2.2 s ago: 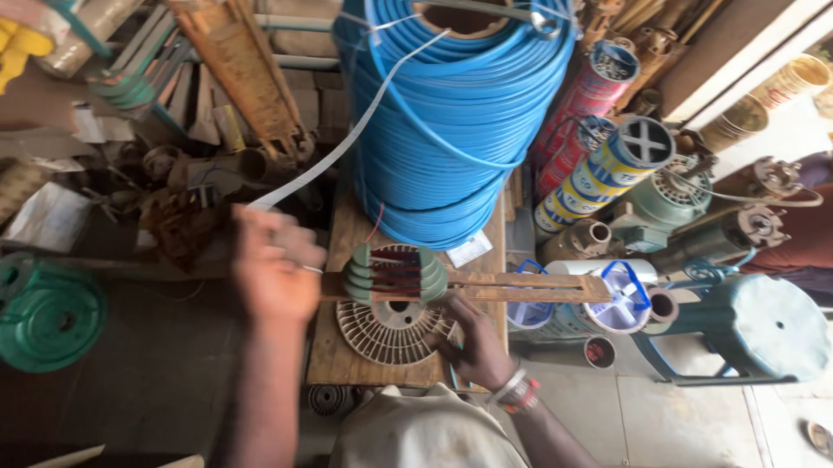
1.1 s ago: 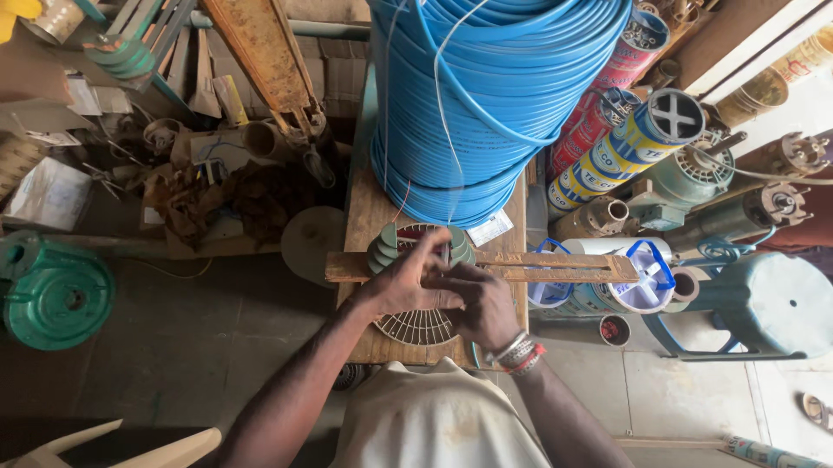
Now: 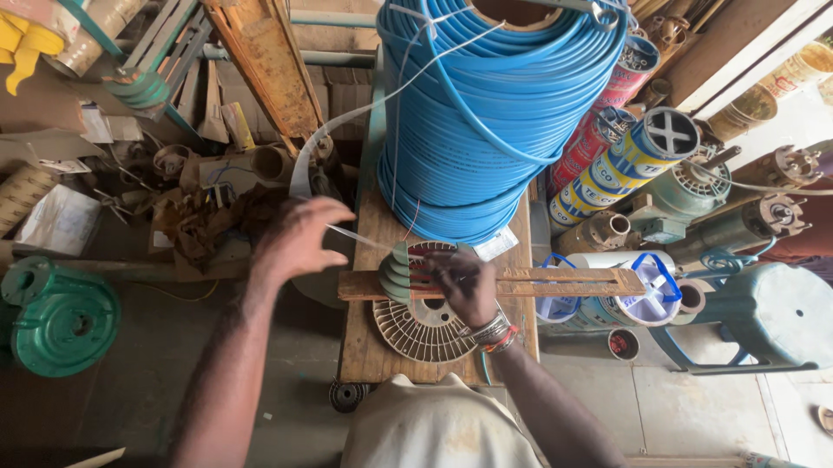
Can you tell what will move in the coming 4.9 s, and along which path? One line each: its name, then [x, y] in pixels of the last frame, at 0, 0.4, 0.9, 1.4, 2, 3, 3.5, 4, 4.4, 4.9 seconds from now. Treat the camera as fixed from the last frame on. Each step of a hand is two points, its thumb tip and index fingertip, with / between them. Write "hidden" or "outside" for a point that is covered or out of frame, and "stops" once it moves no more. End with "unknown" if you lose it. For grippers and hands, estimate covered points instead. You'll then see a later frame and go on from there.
white string: [325, 127] [410, 144] [409, 140] [414, 122] [418, 119] [416, 126] [411, 132] stops
left hand: [344, 262]/[350, 214] [436, 315]/[442, 264] [425, 254]/[420, 254] [420, 248]/[426, 254] [424, 244]/[427, 247] [429, 264]/[430, 261] [417, 268]/[410, 264] [420, 271]/[415, 265] [422, 269]/[419, 264] [420, 271]/[414, 275]
right hand: [432, 265]/[428, 258] [424, 292]/[424, 279] [457, 279]/[457, 274] [432, 273]/[437, 263] [434, 262]/[436, 255] [439, 257]/[432, 251] [420, 271]/[410, 255] [426, 270]/[424, 256] [428, 270]/[409, 244] [438, 237]/[436, 237]

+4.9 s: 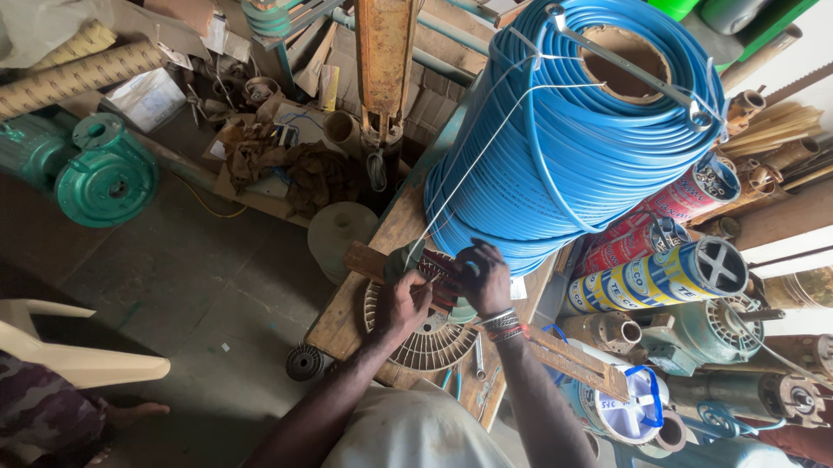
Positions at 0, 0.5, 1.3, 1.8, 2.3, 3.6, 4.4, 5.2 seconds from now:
left hand: [430, 288]/[423, 288] [432, 292]/[425, 285] [434, 279]/[432, 276] [435, 282]/[434, 277] [431, 285]/[427, 280] [439, 280]/[440, 283] [428, 281]/[428, 277] [435, 284]/[427, 283]
right hand: [461, 263]/[460, 262] [452, 286]/[447, 269] [438, 294]/[446, 274] [442, 277]/[446, 267] [435, 300]/[432, 272] [451, 286]/[451, 279] [439, 290]/[439, 271] [440, 284]/[453, 270]

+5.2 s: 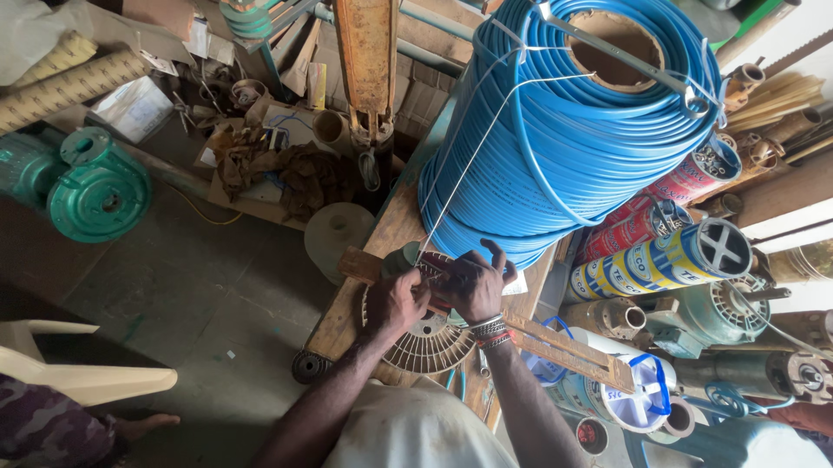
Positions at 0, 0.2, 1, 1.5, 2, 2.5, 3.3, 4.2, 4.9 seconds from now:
white string: [476, 152] [479, 153] [454, 170] [463, 154] [470, 150] [473, 150] [479, 151] [490, 167] [490, 163]
teal-handled pliers: [457, 380] [457, 380] [459, 391] [430, 336] [422, 306] [438, 380] [460, 375] [466, 396] [466, 396]
left hand: [432, 284]/[424, 283] [428, 285]/[419, 283] [427, 273]/[421, 277] [422, 267]/[417, 268] [420, 269]/[419, 267] [426, 233]/[423, 199] [355, 201]/[364, 167] [432, 281]/[425, 287] [426, 283]/[426, 285]
right hand: [436, 284]/[448, 270] [439, 286]/[452, 271] [440, 413]/[453, 384] [430, 370]/[417, 336] [420, 346]/[410, 306] [438, 398]/[438, 394] [459, 359]/[468, 350] [472, 320]/[478, 309] [444, 318]/[449, 305]

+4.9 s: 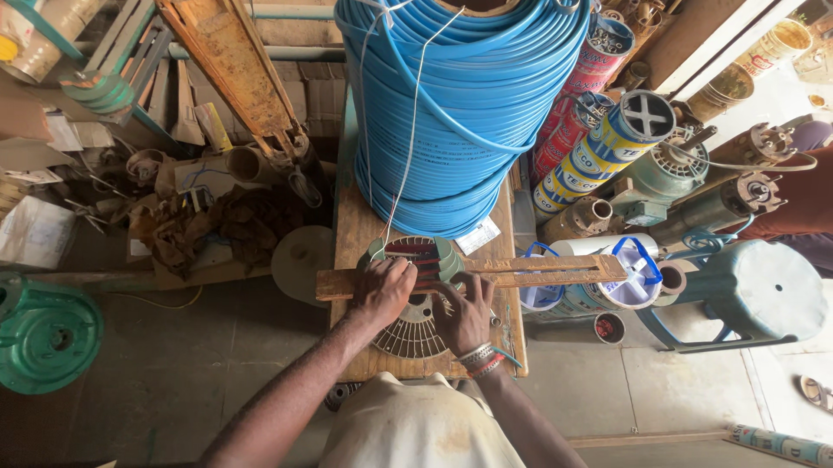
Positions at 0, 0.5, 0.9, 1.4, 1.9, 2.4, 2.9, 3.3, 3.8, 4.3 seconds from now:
right hand: [436, 298]/[435, 284] [410, 293]/[412, 287] [418, 285]/[419, 278] [429, 290]/[425, 279] [412, 278]/[410, 267] [415, 298]/[392, 271] [417, 276]/[412, 269] [426, 277]/[419, 267] [414, 269]/[414, 261] [412, 280]/[407, 272]

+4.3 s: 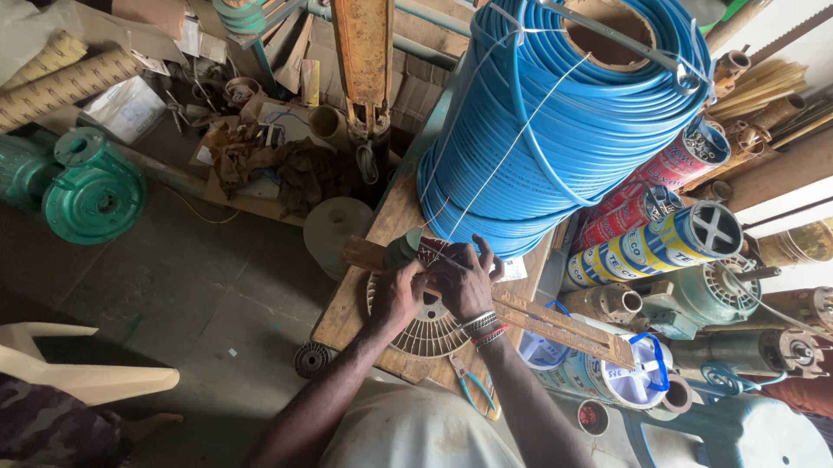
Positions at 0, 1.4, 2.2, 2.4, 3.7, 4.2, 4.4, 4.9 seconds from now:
white string: [506, 153] [503, 160] [498, 153] [495, 152] [492, 155] [483, 158] [482, 161] [489, 157]
teal-handled pliers: [470, 382] [470, 382] [468, 385] [467, 391] [438, 306] [459, 373] [471, 380] [482, 358]
left hand: [425, 277]/[423, 273] [433, 273]/[425, 258] [421, 269]/[429, 270] [420, 266]/[413, 272] [415, 269]/[408, 269] [421, 310]/[423, 301] [409, 304]/[411, 295] [434, 297]/[430, 288]
right hand: [434, 281]/[433, 271] [448, 276]/[446, 266] [466, 412]/[464, 377] [468, 406]/[468, 400] [427, 341]/[425, 327] [455, 408]/[444, 392] [461, 412]/[449, 389] [442, 359]/[452, 343]

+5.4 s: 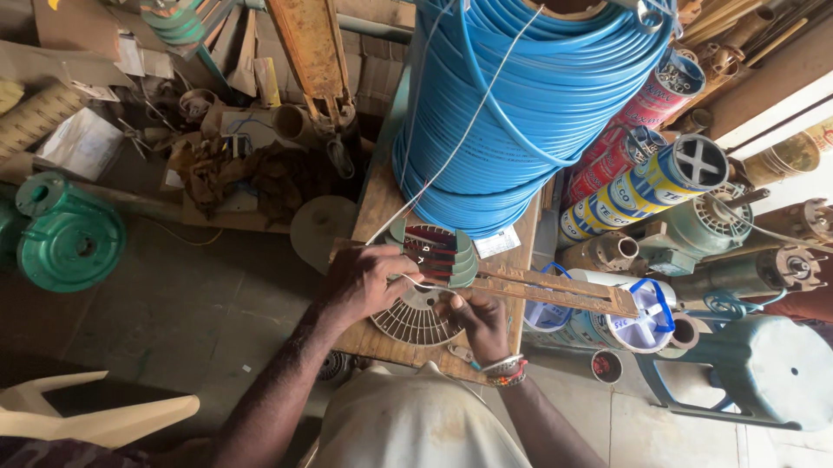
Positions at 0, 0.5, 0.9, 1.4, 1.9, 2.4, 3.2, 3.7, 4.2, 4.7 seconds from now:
left hand: [417, 280]/[412, 272] [418, 281]/[410, 273] [441, 349]/[448, 259] [417, 272]/[414, 270] [429, 275]/[426, 277] [423, 283]/[419, 276] [419, 267]/[413, 265] [432, 279]/[433, 277] [430, 277]/[414, 268] [427, 277]/[413, 266]
right hand: [452, 303]/[444, 299] [436, 305]/[430, 305] [426, 312]/[425, 300] [446, 299]/[444, 295] [432, 299]/[439, 277] [425, 291]/[439, 274] [431, 286]/[432, 283] [440, 288]/[438, 275] [434, 276]/[430, 264] [430, 278]/[420, 266]

